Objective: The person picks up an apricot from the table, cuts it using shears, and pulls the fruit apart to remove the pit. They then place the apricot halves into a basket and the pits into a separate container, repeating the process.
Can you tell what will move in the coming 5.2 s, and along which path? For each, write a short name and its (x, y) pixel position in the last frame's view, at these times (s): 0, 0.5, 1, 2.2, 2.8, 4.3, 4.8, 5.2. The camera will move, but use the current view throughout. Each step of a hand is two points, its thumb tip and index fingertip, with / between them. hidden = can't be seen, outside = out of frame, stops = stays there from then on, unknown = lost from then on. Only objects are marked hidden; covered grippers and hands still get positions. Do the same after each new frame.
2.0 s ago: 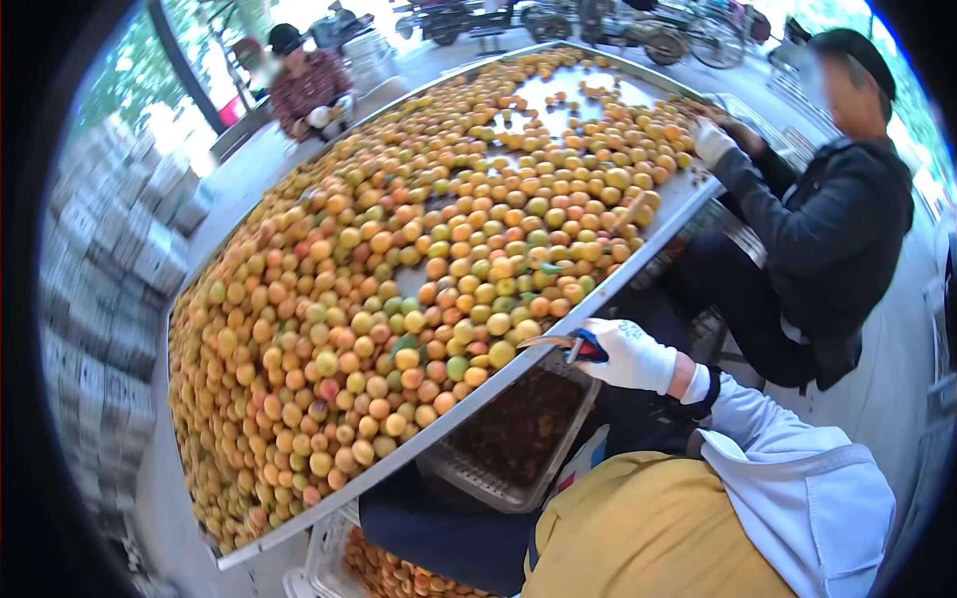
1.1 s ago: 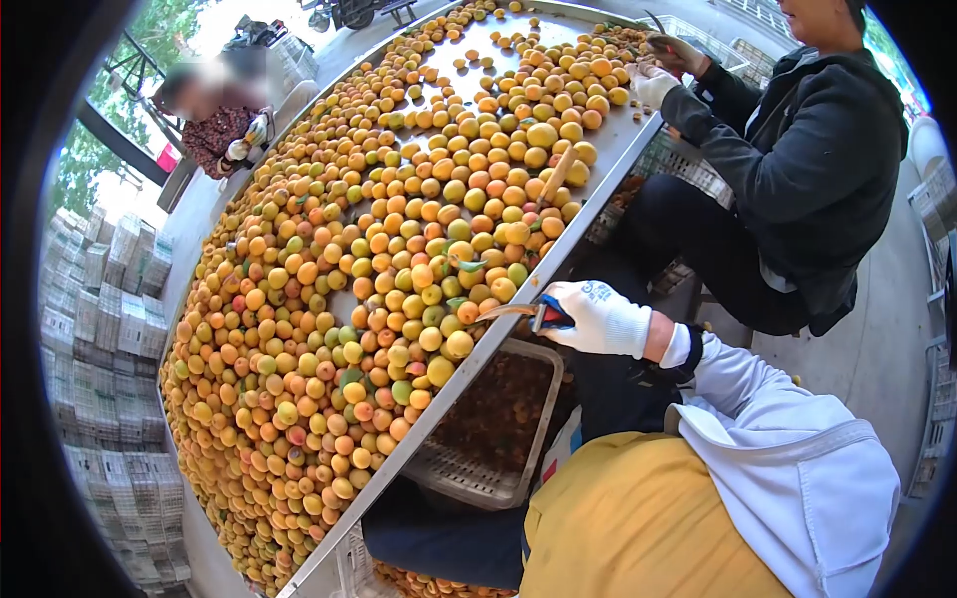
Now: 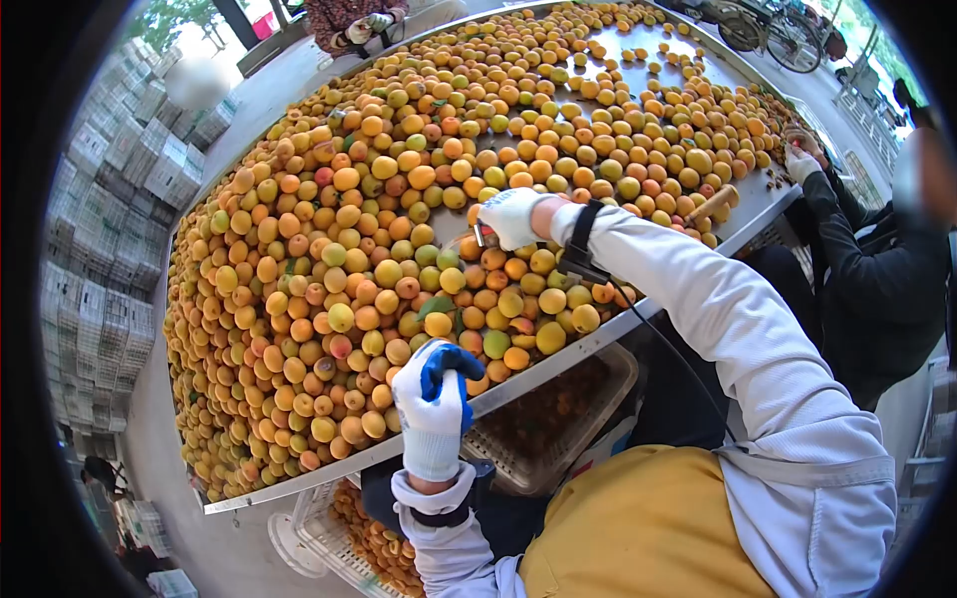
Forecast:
curved-blade shears with red handle: (480, 233) (419, 261) (385, 194) (319, 143) (296, 164) (352, 104) (433, 148) (381, 169)
handful of rotten apricots: hidden (421, 351) (421, 356) (411, 354) (403, 353) (394, 354) (436, 324) (420, 309)
left hand: (452, 376)/(470, 377) (382, 331)/(420, 294) (375, 345)/(405, 326) (364, 337)/(394, 314) (349, 341)/(377, 310) (348, 347)/(392, 324) (391, 311)/(408, 267) (374, 311)/(393, 268)
right hand: (505, 242)/(493, 230) (444, 305)/(431, 277) (401, 192)/(395, 178) (325, 158)/(331, 140) (307, 183)/(312, 169) (357, 112)/(363, 106) (423, 180)/(407, 174) (395, 193)/(399, 184)

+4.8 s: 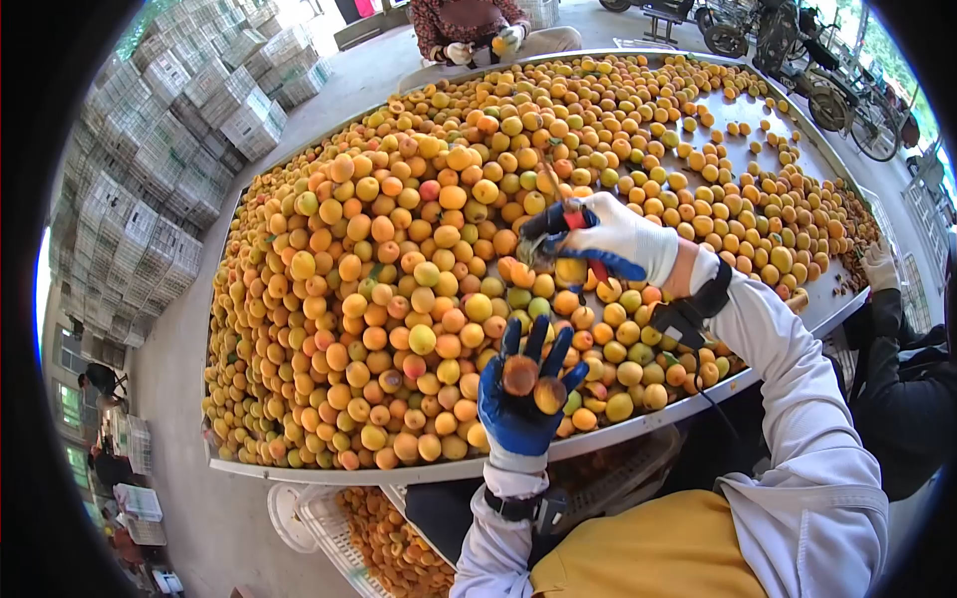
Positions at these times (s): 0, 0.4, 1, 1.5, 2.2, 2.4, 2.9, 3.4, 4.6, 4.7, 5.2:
curved-blade shears with red handle: (570, 212) (524, 228) (469, 215) (449, 137) (463, 140) (482, 138) (524, 346) (540, 105) (535, 233) (532, 243) (540, 238)
handful of rotten apricots: (534, 384) (521, 366) (475, 381) (473, 389) (474, 391) (486, 389) (510, 395) stops
left hand: (493, 363)/(517, 320) (475, 358)/(501, 318) (429, 378)/(451, 338) (428, 388)/(450, 350) (428, 387)/(450, 352) (442, 383)/(463, 347) (465, 386)/(496, 356) (457, 388)/(482, 352) (461, 388)/(487, 355) stops
right hand: (555, 244)/(536, 228) (536, 259)/(538, 248) (487, 224)/(484, 218) (458, 156)/(462, 143) (469, 164)/(476, 145) (477, 168)/(489, 157) (547, 367)/(529, 334) (540, 121)/(550, 114) (554, 239)/(551, 228) (554, 240)/(544, 233) (563, 246)/(558, 231)

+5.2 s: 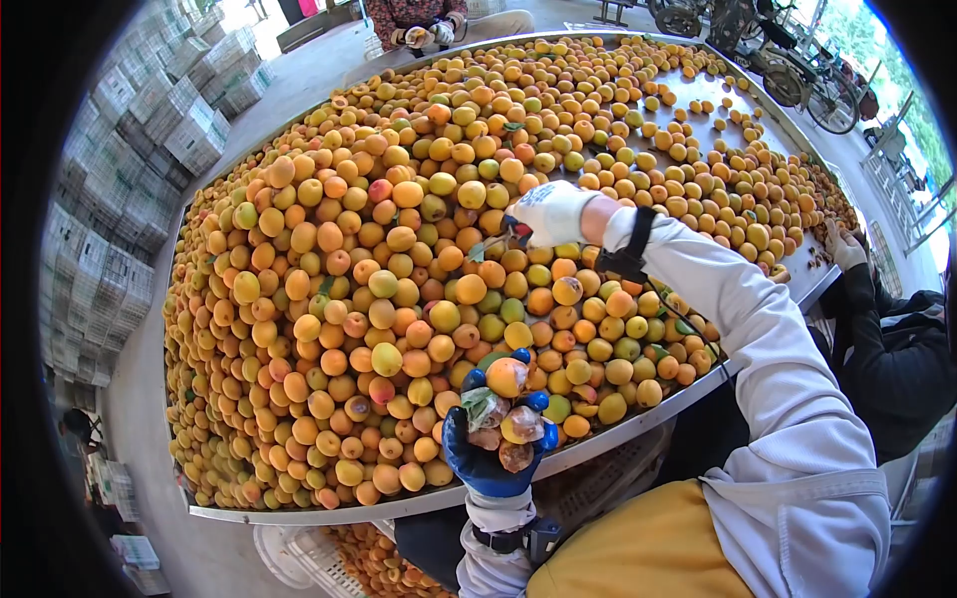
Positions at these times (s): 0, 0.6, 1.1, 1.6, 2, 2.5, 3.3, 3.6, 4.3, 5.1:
curved-blade shears with red handle: (507, 232) (512, 331) (481, 239) (454, 201) (525, 272) (562, 439) (516, 501) (556, 517) (652, 426) (676, 432)
handful of rotten apricots: (502, 414) (513, 406) (516, 409) (513, 412) (516, 410) (585, 464) (553, 534) outside outside hidden
left hand: (444, 417)/(474, 372) (480, 408)/(485, 367) (467, 402)/(497, 368) (466, 407)/(494, 370) (466, 403)/(502, 369) (543, 454)/(590, 423) (495, 538)/(538, 498) outside outside (246, 557)/(228, 521)
right hand: (535, 240)/(527, 223) (530, 362)/(517, 328) (513, 247)/(498, 226) (481, 223)/(467, 215) (522, 324)/(524, 289) (587, 464)/(580, 423) (552, 526)/(532, 481) (572, 545)/(560, 504) (661, 437)/(659, 411) (678, 451)/(684, 420)

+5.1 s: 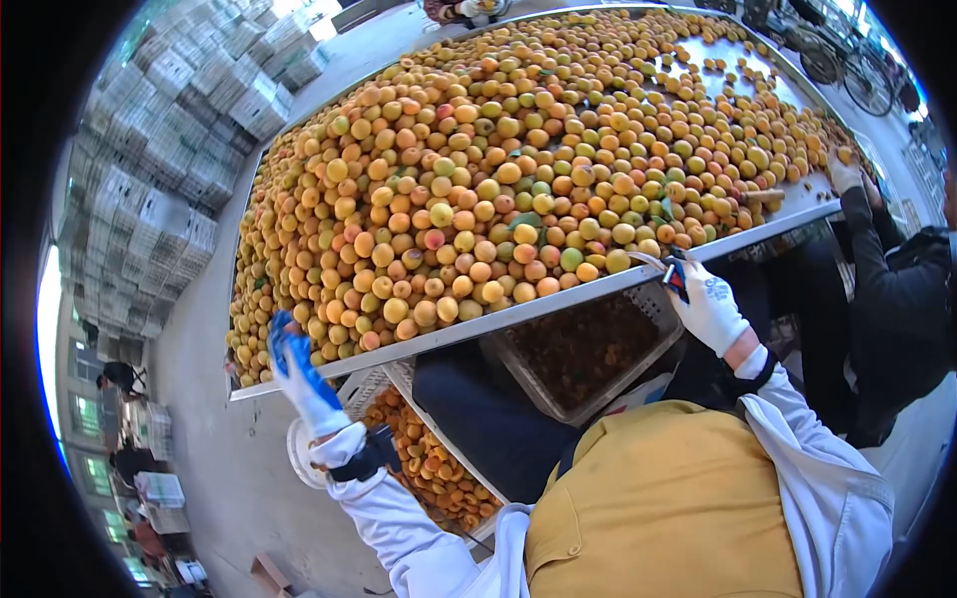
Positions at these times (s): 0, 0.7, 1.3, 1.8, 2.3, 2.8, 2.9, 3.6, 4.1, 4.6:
curved-blade shears with red handle: (668, 272) (756, 298) (742, 255) (759, 252) (761, 268) (753, 269) (751, 270) (733, 266) (715, 279) (694, 290)
yellow-orange apricot: hidden hidden (685, 172) (754, 204) (761, 218) (755, 223) (753, 225) (735, 239) (707, 247) (673, 265)
left hand: (285, 338)/(280, 316) (525, 180)/(505, 156) (687, 182)/(670, 150) (759, 215)/(747, 185) (766, 231)/(757, 201) (764, 242)/(751, 202) (759, 240)/(750, 204) (743, 248)/(732, 223) (722, 246)/(713, 249) (681, 268)/(676, 268)
right hand: (672, 291)/(674, 262) (753, 319)/(753, 305) (740, 280)/(738, 269) (755, 276)/(761, 254) (753, 287)/(760, 271) (749, 284)/(755, 277) (746, 287)/(752, 279) (722, 280)/(724, 266) (703, 291)/(705, 273) (684, 307)/(675, 320)

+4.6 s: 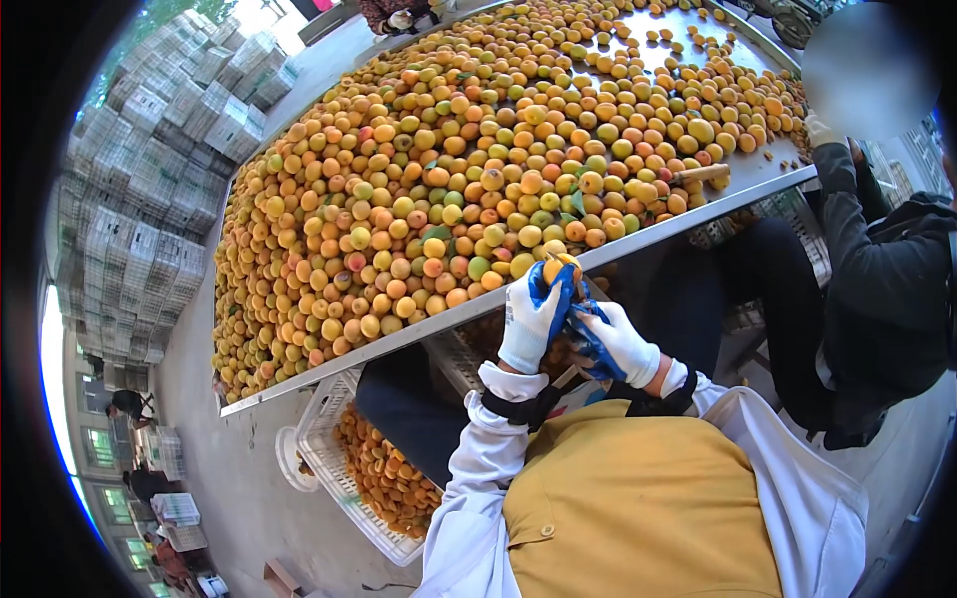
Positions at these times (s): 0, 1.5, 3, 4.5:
curved-blade shears with red handle: (585, 296) (596, 272) (600, 262) (610, 178)
yellow-orange apricot: (559, 271) (538, 281) (559, 255) (564, 297)
left hand: (568, 273)/(568, 272) (491, 264)/(531, 249) (539, 279)/(551, 285) (581, 287)/(557, 260)
right hand: (572, 316)/(564, 330) (566, 296)/(565, 267) (561, 245)/(555, 239) (582, 171)/(579, 196)

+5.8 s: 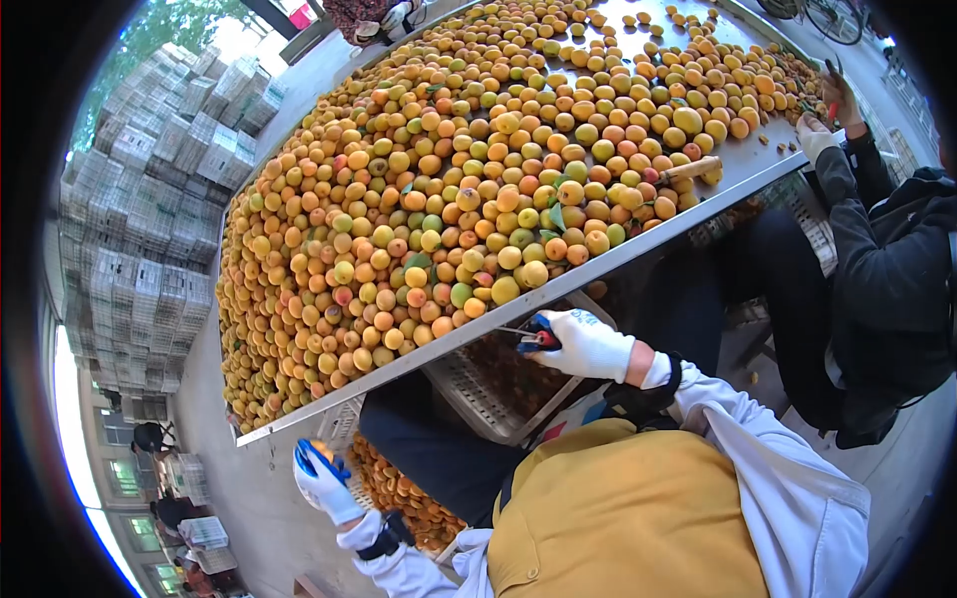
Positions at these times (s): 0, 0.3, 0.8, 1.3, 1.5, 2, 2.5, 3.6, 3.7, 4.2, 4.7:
curved-blade shears with red handle: (535, 338) (578, 271) (746, 223) (573, 280) (557, 302) (577, 304) (584, 302) (566, 310) (572, 312) (579, 308) (603, 299)
yellow-orange apricot with dark blemish: hidden hidden hidden (474, 234) (483, 260) (541, 284) (551, 267) (563, 281) stops
left hand: (305, 443)/(322, 447) (359, 355)/(322, 341) (477, 202)/(454, 187) (488, 260)/(476, 208) (493, 287)/(486, 226) (543, 311)/(544, 255) (559, 293)/(528, 223) (537, 283)/(569, 281) (543, 283)/(575, 274) (551, 277)/(578, 277) (549, 271)/(570, 273)
right hand: (528, 353)/(540, 337) (574, 296)/(581, 285) (742, 223)/(726, 219) (577, 307)/(577, 280) (560, 327)/(562, 304) (572, 329)/(573, 297) (572, 321)/(574, 312) (557, 321)/(541, 323) (560, 324)/(548, 329) (565, 325)/(571, 319) (592, 313)/(578, 312)

